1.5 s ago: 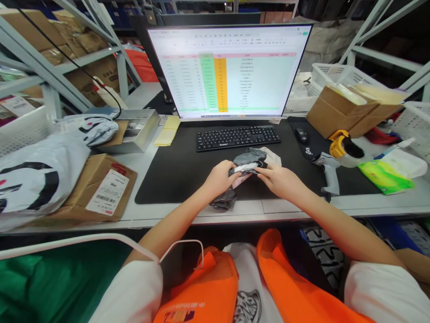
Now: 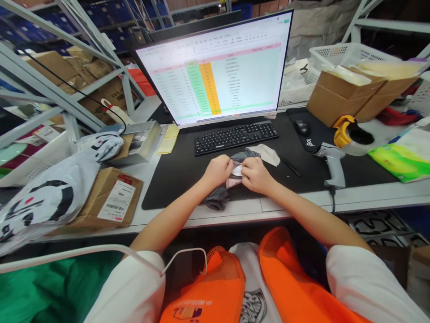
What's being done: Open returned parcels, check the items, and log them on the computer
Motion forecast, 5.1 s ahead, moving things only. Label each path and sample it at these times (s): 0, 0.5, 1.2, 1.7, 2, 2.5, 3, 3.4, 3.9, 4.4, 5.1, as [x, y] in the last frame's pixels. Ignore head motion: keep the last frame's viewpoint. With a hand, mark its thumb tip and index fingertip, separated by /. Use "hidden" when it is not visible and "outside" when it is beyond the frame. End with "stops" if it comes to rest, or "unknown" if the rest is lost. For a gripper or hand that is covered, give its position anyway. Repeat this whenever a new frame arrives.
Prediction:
dark grey plastic mailer bag: [230, 181] [226, 180] [232, 182] [228, 182] [226, 183] [222, 184] [226, 190] [222, 194] [223, 196] [224, 197] [236, 179]
round white beauty compact: [237, 170] [232, 166] [235, 170] [230, 167] [230, 167] [213, 158] [243, 150] [244, 148] [244, 148] [244, 148] [263, 133]
left hand: [233, 163]/[230, 172] [227, 157]/[226, 158] [234, 174]/[229, 172] [229, 172]/[223, 170] [231, 171]/[225, 170] [207, 158]/[209, 161] [233, 181]/[235, 160] [239, 164]/[239, 151] [243, 160]/[243, 163] [245, 167]/[245, 169] [246, 174]/[242, 176]
right hand: [242, 174]/[242, 177] [238, 175]/[239, 177] [247, 170]/[246, 174] [238, 165]/[234, 160] [239, 160]/[238, 163] [238, 163]/[234, 156] [243, 147]/[242, 147] [243, 154]/[244, 144] [248, 148]/[243, 146] [251, 148]/[245, 147] [271, 133]/[264, 132]

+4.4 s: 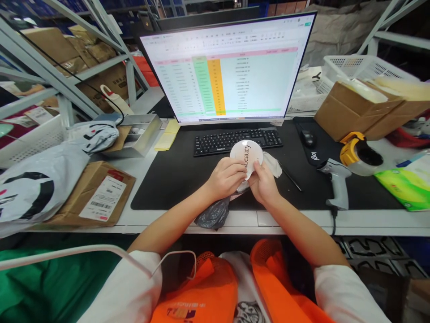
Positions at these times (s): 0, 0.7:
dark grey plastic mailer bag: [219, 208] [235, 190]
round white beauty compact: [247, 158] [269, 143]
left hand: [245, 178]/[246, 180] [245, 185]/[241, 187]
right hand: [255, 159]/[248, 156] [277, 144]/[270, 142]

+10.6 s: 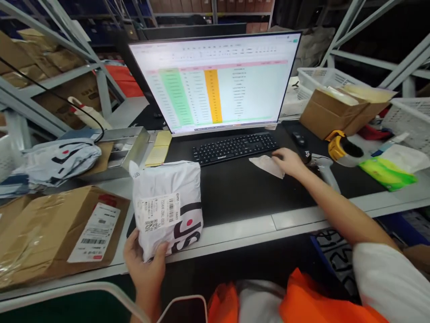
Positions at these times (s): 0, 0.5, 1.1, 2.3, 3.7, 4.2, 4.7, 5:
thin black utility knife: [295, 177] [293, 175] [291, 173] [258, 220] [262, 199] [279, 165] [236, 180] [339, 218]
white printed mailer bag: [168, 206] [165, 214] [201, 192] [233, 207] [235, 198] [233, 196] [256, 205] [253, 203]
left hand: [166, 240]/[138, 230] [166, 247]/[136, 241] [186, 216]/[183, 202] [238, 231]/[240, 234] [210, 221]/[204, 210] [212, 212]/[207, 209] [268, 239]/[261, 225] [262, 233]/[256, 226]
right hand: [275, 157]/[273, 155] [256, 149]/[259, 148] [285, 172]/[292, 172] [268, 225]/[259, 215] [272, 200]/[263, 194] [283, 166]/[281, 168] [244, 185]/[236, 181] [344, 216]/[329, 213]

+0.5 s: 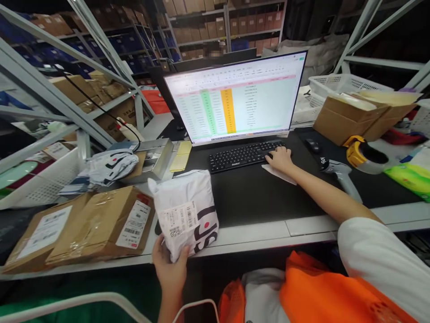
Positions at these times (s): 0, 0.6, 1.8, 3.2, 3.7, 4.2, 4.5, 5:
thin black utility knife: [306, 181] [304, 179] [270, 223] [273, 203] [290, 171] [248, 184] [357, 224] [298, 188]
white printed mailer bag: [186, 214] [217, 194] [246, 209] [248, 201] [246, 200] [268, 209] [265, 207] [265, 203]
left hand: [187, 242]/[163, 235] [205, 215]/[202, 202] [251, 232]/[253, 234] [225, 221]/[219, 211] [227, 215]/[222, 212] [281, 242]/[274, 228] [275, 235]/[268, 229] [264, 215]/[267, 218]
right hand: [267, 156]/[271, 155] [298, 178]/[306, 179] [280, 228]/[271, 218] [284, 203]/[275, 198] [294, 172]/[293, 174] [256, 189]/[248, 186] [361, 222]/[346, 219] [274, 206]/[265, 200]

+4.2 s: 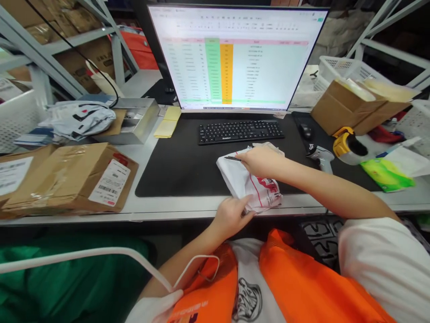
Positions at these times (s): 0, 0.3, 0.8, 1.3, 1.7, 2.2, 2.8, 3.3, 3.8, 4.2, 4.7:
thin black utility knife: [234, 158] [324, 202] [282, 169] stops
white printed mailer bag: [250, 182] [244, 179] [250, 180] [244, 193] [226, 195] [219, 202] [201, 208] [191, 212] [179, 219] [182, 205] [210, 187]
pale blue product box: hidden hidden hidden [242, 185] [225, 194] [223, 197] [219, 211] [221, 209] [221, 199] [204, 156] [201, 152]
left hand: [256, 211]/[252, 200] [251, 205]/[247, 200] [245, 188]/[247, 191] [237, 203]/[230, 204] [207, 206]/[195, 215] [207, 223]/[205, 226] [211, 250]/[206, 254] [215, 254]/[209, 260] [199, 242]/[195, 247] [182, 199]/[181, 197] [212, 189]/[217, 182]
right hand: [241, 162]/[235, 159] [328, 201]/[316, 198] [256, 180]/[249, 175] [257, 198]/[269, 202] [252, 203]/[261, 206] [248, 212]/[229, 214] [243, 210]/[224, 214] [234, 210]/[217, 206] [234, 194]/[221, 188] [209, 153]/[210, 154] [209, 146]/[221, 156]

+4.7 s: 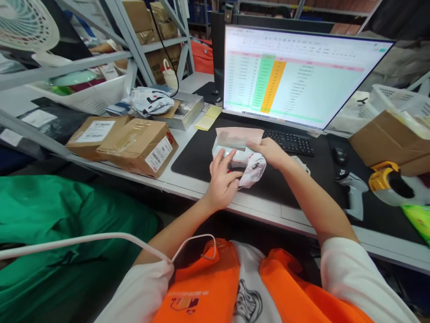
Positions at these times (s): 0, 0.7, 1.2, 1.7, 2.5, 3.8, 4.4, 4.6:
white printed mailer bag: [250, 169] [234, 174] [230, 177] [225, 182] [255, 173] stops
grey barcode scanner: [355, 193] [355, 193] [355, 193] [355, 193] [366, 190] [355, 192] [362, 197] [362, 197]
pale blue product box: [238, 146] [240, 149] [208, 146] [197, 151] [225, 143] [215, 155] [212, 168] [208, 171]
left hand: [240, 179]/[244, 175] [240, 181]/[225, 153] [213, 166]/[184, 143] [191, 158]/[170, 149] [224, 155]/[203, 141] [217, 171]/[192, 160] [212, 183]/[184, 168] [206, 185]/[190, 174]
right hand: [246, 143]/[252, 155] [251, 144]/[248, 158] [236, 182]/[228, 166] [236, 176]/[235, 178] [352, 198]/[361, 200] [353, 196]/[358, 194] [287, 154]/[290, 148] [284, 151]/[287, 148]

